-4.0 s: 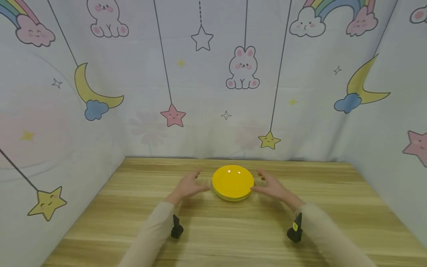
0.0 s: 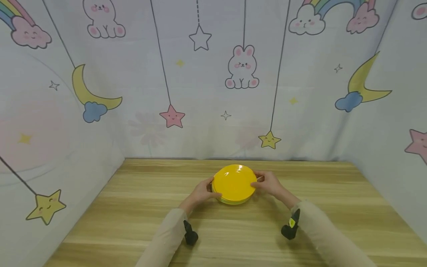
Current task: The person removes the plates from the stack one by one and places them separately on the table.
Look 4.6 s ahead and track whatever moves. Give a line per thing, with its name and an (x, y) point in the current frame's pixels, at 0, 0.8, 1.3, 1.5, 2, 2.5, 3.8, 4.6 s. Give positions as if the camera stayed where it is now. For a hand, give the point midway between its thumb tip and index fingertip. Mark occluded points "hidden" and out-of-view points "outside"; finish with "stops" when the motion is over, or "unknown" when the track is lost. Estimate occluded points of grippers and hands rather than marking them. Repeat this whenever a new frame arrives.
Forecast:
yellow plate: (236, 182) (239, 183) (251, 178) (257, 178) (269, 179) (278, 181) (279, 189) (279, 190)
right hand: (247, 177) (252, 176) (264, 176) (271, 176) (283, 179) (292, 183) (292, 193) (293, 195)

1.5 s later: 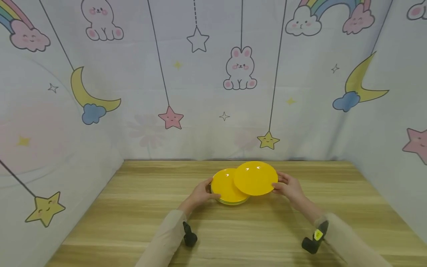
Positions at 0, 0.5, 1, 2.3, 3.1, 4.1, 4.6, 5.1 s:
yellow plate: (256, 178) (268, 179) (276, 181) (278, 189) stops
right hand: (270, 176) (282, 179) (291, 183) (291, 193) (292, 195) (284, 180) (266, 178) (252, 182)

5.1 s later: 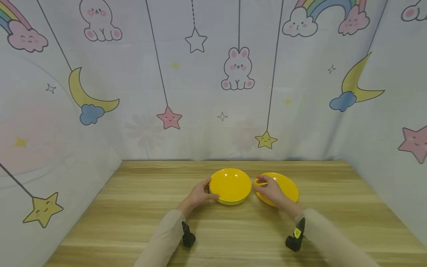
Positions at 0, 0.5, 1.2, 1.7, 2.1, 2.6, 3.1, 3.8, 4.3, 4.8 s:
yellow plate: (230, 185) (230, 185) (231, 185) (231, 184) (231, 184) (232, 183) (236, 182) (254, 182) (272, 179) (286, 180)
right hand: (250, 181) (244, 183) (242, 182) (242, 181) (243, 179) (244, 179) (248, 178) (267, 178) (285, 178) (300, 181)

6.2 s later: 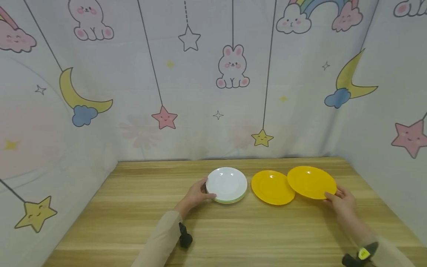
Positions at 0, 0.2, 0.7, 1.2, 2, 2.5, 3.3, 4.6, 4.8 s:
yellow plate: (312, 182) (314, 184) (315, 185) (314, 185) (319, 187) stops
right hand: (325, 189) (327, 191) (329, 192) (327, 192) (333, 195) (334, 197) (324, 180) (246, 181) (245, 181)

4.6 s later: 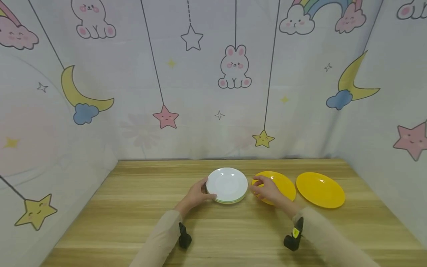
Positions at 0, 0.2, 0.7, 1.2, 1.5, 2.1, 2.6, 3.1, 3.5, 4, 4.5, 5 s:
white plate: (227, 184) (227, 184) (227, 184) (227, 184) (227, 184) (227, 184) (228, 184) (228, 184) (228, 182) (228, 182) (234, 180) (247, 181)
right hand: (247, 182) (246, 181) (243, 181) (240, 181) (239, 182) (238, 182) (238, 183) (239, 181) (239, 177) (240, 177) (245, 175) (259, 176)

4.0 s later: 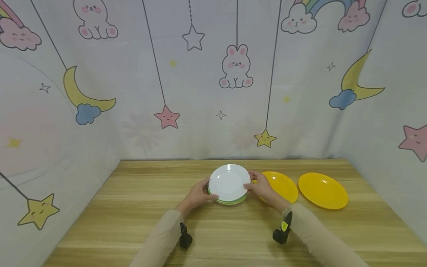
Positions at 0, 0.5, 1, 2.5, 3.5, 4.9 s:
white plate: (230, 182) (235, 181) (249, 182) (288, 219) (296, 234) (297, 234)
right hand: (241, 177) (247, 176) (261, 177) (299, 208) (303, 217) (297, 207)

